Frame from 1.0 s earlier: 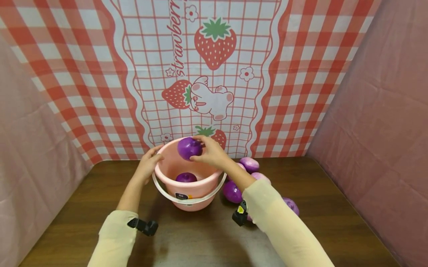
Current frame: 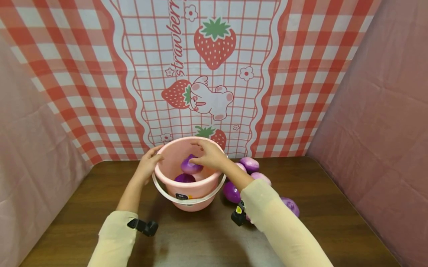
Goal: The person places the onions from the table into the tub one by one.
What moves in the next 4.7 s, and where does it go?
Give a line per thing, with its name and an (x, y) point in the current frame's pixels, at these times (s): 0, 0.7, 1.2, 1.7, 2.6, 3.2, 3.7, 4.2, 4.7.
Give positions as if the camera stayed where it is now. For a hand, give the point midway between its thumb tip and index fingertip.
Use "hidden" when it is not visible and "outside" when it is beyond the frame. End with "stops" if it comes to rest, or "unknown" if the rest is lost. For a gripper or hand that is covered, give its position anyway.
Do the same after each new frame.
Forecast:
purple and white onion: (191, 165) (201, 174) stops
right hand: (194, 151) (203, 149) (217, 146) (235, 151) (260, 165) (271, 172) (276, 181) (279, 192) (280, 200)

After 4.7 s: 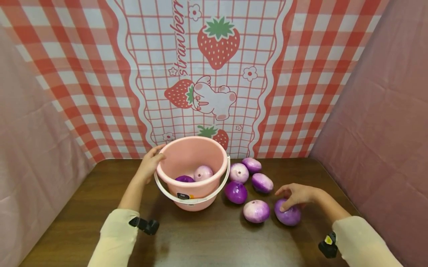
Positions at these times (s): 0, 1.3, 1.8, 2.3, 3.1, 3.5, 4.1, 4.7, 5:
light purple onion: (288, 212) (289, 200) (284, 191) (277, 181) (266, 168) (261, 163) (251, 154) (243, 148) (237, 147)
right hand: (282, 202) (282, 194) (279, 183) (275, 173) (265, 161) (260, 155) (250, 147) (243, 141) (238, 139)

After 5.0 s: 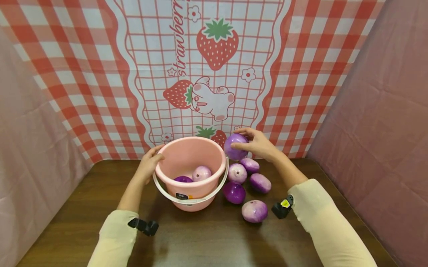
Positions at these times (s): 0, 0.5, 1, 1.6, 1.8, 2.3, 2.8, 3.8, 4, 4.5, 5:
light purple onion: (236, 147) (228, 144) (220, 143) (212, 144) (209, 144) (203, 146) (198, 148) (194, 151) (195, 151) (190, 166) (190, 166)
right hand: (236, 139) (228, 136) (220, 135) (212, 136) (209, 136) (203, 138) (199, 141) (195, 144) (196, 144) (197, 142) (199, 140)

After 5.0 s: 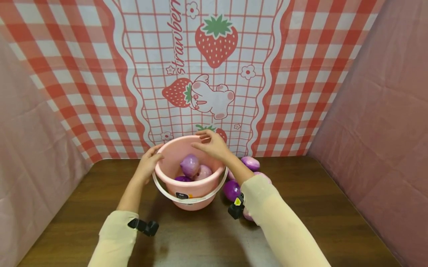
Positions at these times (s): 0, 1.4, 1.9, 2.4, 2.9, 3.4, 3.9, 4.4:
right hand: (198, 139) (234, 137) (247, 143) (254, 150) (257, 157) (261, 164) (263, 170) (261, 175)

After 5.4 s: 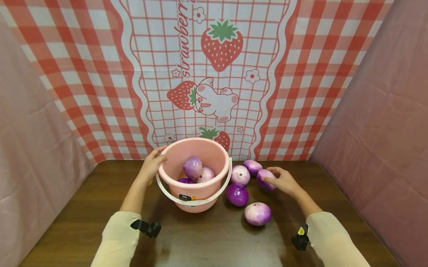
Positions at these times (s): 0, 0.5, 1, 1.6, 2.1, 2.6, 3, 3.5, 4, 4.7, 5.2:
purple and white onion: (267, 179) (268, 168) (266, 161) (264, 153) (261, 149) (257, 147) (254, 144) (249, 141) (244, 140) (238, 139) (233, 138)
right hand: (268, 173) (270, 162) (268, 155) (266, 147) (263, 143) (259, 141) (256, 138) (252, 135) (247, 134) (241, 133) (236, 132)

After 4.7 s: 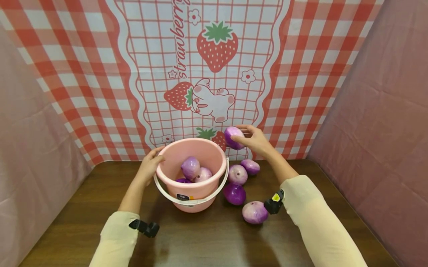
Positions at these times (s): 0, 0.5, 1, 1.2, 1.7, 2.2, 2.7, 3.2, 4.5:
purple and white onion: (234, 138) (229, 137) (223, 138) (221, 138) (216, 140) (213, 141) (212, 141) (207, 142) (195, 152)
right hand: (238, 132) (232, 132) (226, 132) (224, 133) (219, 134) (216, 135) (215, 135) (210, 137) (198, 147)

